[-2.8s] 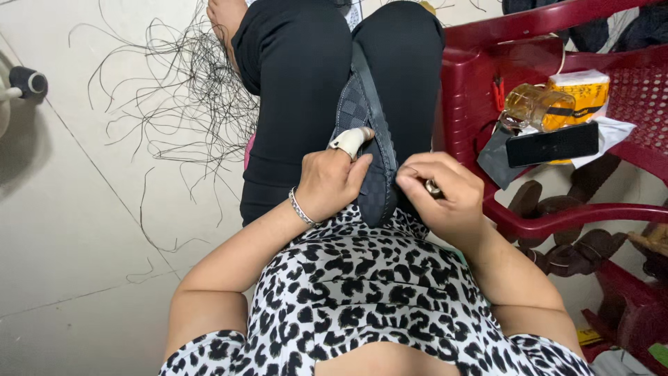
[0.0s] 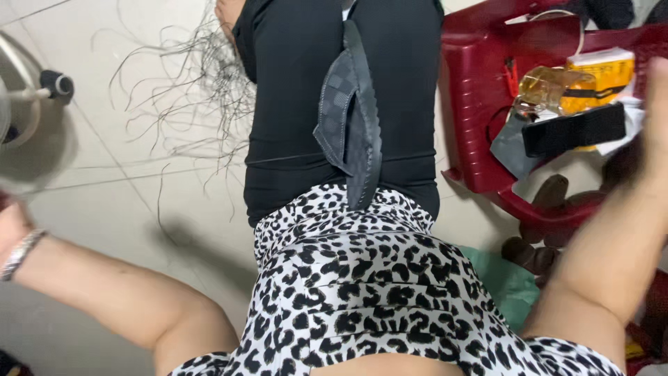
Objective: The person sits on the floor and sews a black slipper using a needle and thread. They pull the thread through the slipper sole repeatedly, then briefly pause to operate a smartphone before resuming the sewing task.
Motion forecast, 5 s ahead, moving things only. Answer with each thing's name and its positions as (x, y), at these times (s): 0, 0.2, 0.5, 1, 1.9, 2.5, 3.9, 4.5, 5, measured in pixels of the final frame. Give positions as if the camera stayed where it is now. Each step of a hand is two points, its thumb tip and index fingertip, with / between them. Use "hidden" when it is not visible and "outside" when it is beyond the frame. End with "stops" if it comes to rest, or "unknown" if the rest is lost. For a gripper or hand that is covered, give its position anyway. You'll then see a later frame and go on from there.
black checkered slipper: (353, 115) (353, 115) (356, 107) (357, 107) (357, 107) (357, 107) (342, 105) (341, 98) (337, 110)
sewing awl with brass-tipped handle: hidden hidden (396, 115) (408, 128) (439, 160) (395, 158) (436, 167) (410, 181) hidden
black sewing thread: (282, 159) (299, 158) (329, 156) (393, 153) (422, 125) (306, 152) (395, 165) (362, 164) (406, 168)
right hand: (625, 54)/(633, 35) (430, 80)/(435, 50) (376, 113)/(370, 80) (409, 151)/(406, 149) (416, 148)/(408, 146) (422, 175)/(395, 151) (459, 172)/(442, 159) (379, 185)/(368, 177) (591, 72)/(597, 50)

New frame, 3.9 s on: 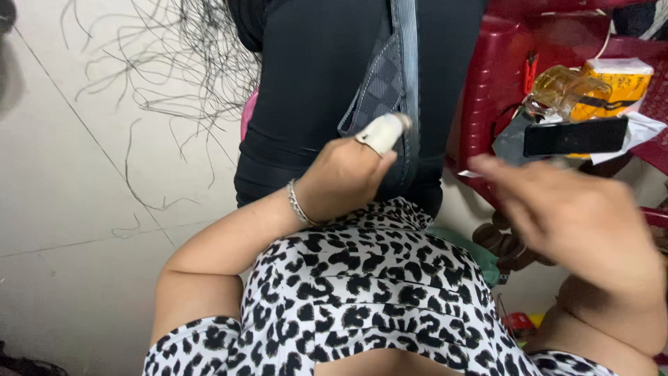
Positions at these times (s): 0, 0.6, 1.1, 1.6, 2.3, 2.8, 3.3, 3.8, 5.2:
black checkered slipper: (388, 92) (392, 86) (389, 103) (389, 103) (389, 103) (410, 88) (394, 90) (400, 88) (391, 103)
sewing awl with brass-tipped handle: (475, 173) (446, 188) hidden hidden (428, 152) (466, 155) (423, 145) (444, 151) hidden
black sewing thread: (433, 167) (395, 162) (426, 160) (303, 109) (321, 134) (315, 136) (306, 140) (415, 151) (440, 142)
left hand: (403, 155)/(379, 164) (374, 141)/(367, 132) (315, 184)/(312, 181) outside/(230, 11) (156, 66)/(138, 60) (430, 178)/(410, 92) (395, 159)/(374, 169) (389, 156)/(389, 156) (298, 178)/(274, 184)
right hand: (500, 184)/(483, 166) (410, 186)/(399, 177) (627, 79)/(642, 56) (456, 145)/(443, 174) (454, 170)/(431, 143) (475, 168)/(434, 142) (422, 156)/(428, 132) (453, 163)/(444, 136) unknown

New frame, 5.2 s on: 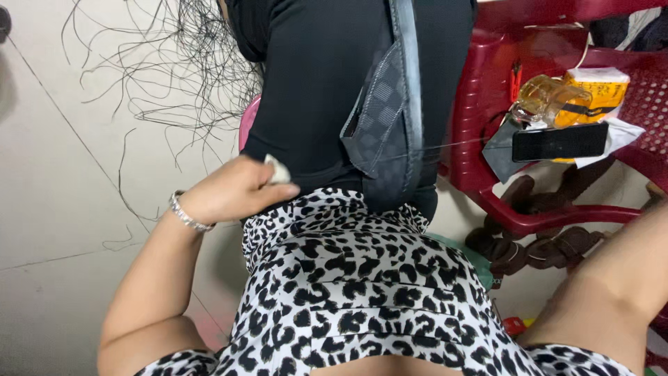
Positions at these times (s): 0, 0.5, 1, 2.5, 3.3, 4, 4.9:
black checkered slipper: (388, 104) (388, 104) (388, 104) (400, 89) (396, 91) (384, 92) (387, 93)
sewing awl with brass-tipped handle: hidden (478, 178) (472, 186) (420, 155) (409, 150) (411, 148) (452, 164)
black sewing thread: (433, 148) (297, 132) (404, 165) (394, 158) (394, 158) (391, 149) (451, 149)
left hand: (295, 186)/(271, 193) (51, 33)/(93, 3) (399, 164)/(394, 123) (413, 183)/(401, 96) (404, 178)/(394, 111) (390, 157)/(375, 162) (363, 130)/(369, 111)

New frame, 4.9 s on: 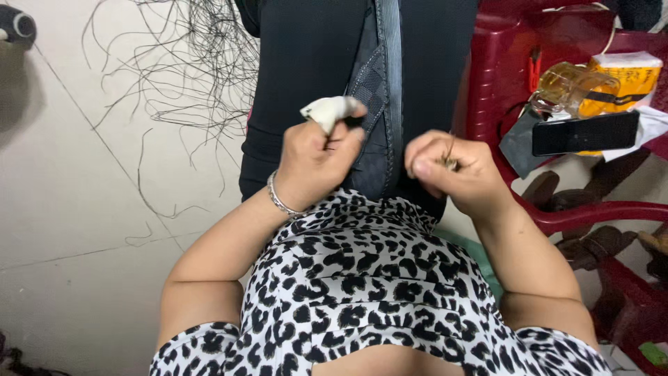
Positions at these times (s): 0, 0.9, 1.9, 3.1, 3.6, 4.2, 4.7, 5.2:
black checkered slipper: (378, 92) (372, 99) (372, 99) (370, 89) (376, 90) (382, 90) (385, 87) (399, 90)
sewing awl with brass-tipped handle: (449, 164) hidden (496, 116) (409, 141) (408, 143) (441, 142) (470, 142) (479, 166)
black sewing thread: (449, 148) (355, 164) (294, 131) (284, 143) (286, 142) (300, 146) (418, 148) (422, 157)
left hand: (357, 129)/(361, 110) (325, 166)/(335, 170) (147, 94)/(162, 87) (382, 139)/(374, 147) (374, 139)/(364, 151) (390, 153)/(372, 163) (369, 126)/(374, 106) (376, 137)/(377, 118)
right hand: (413, 167)/(418, 177) (598, 87)/(590, 77) (477, 131)/(474, 83) (405, 148)/(413, 130) (409, 144)/(407, 127) (442, 150)/(429, 132) (442, 146)/(435, 144) (434, 176)/(442, 157)

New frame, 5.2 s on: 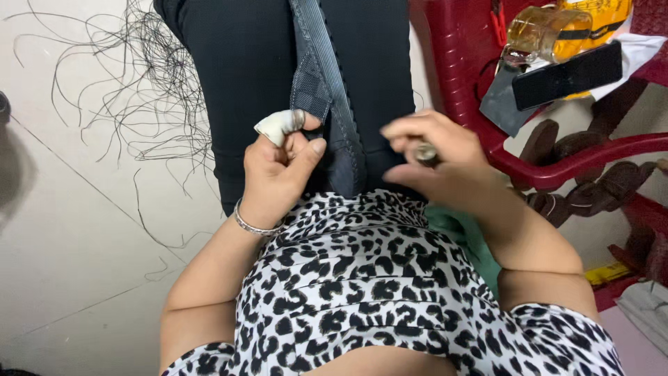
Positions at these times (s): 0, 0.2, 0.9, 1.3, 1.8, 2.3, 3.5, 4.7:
black checkered slipper: (326, 94) (319, 96) (269, 121) (269, 121) (269, 121) (269, 121) (265, 104) (285, 101)
sewing awl with brass-tipped handle: (423, 153) (396, 175) (397, 160) (398, 153) (380, 143) (363, 133) (355, 132) (354, 135)
black sewing thread: (371, 153) (369, 162) (380, 130) (208, 96) (249, 139) (267, 159) (257, 171) (325, 139)
left hand: (320, 143)/(317, 123) (318, 145)/(318, 130) (283, 192)/(252, 206) (63, 108)/(117, 58) (313, 140)/(291, 98) (90, 153)/(53, 153) (339, 171)/(336, 181) (312, 165)/(330, 158)
right hand: (380, 172)/(385, 151) (358, 174)/(367, 182) unknown

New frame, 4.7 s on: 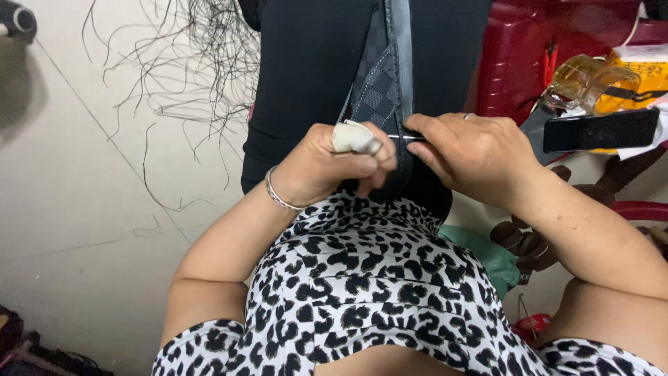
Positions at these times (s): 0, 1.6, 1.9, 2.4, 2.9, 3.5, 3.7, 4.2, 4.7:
black checkered slipper: (384, 92) (379, 105) (379, 105) (379, 105) (379, 105) (380, 120) (387, 109) (381, 86) (383, 89)
sewing awl with brass-tipped handle: (413, 138) hidden (444, 170) (433, 156) (422, 143) (409, 140) stops
black sewing thread: (390, 137) (435, 145) (277, 66) (293, 120) (300, 142) (368, 139) (345, 141) (296, 145) (292, 157)
left hand: (378, 160)/(392, 156) (308, 198)/(282, 206) (155, 59)/(214, 17) (369, 110)/(343, 71) (150, 92)/(122, 87) (394, 116)/(395, 67) (385, 97)/(378, 94) (388, 176)/(364, 178) (381, 140)/(376, 144)
right hand: (412, 143)/(414, 120) outside (415, 168)/(403, 155) (449, 132)/(454, 174) (443, 154)/(419, 133) (451, 147)/(434, 139) (410, 149)/(431, 135) (423, 138)/(427, 139) (415, 136)/(411, 119)

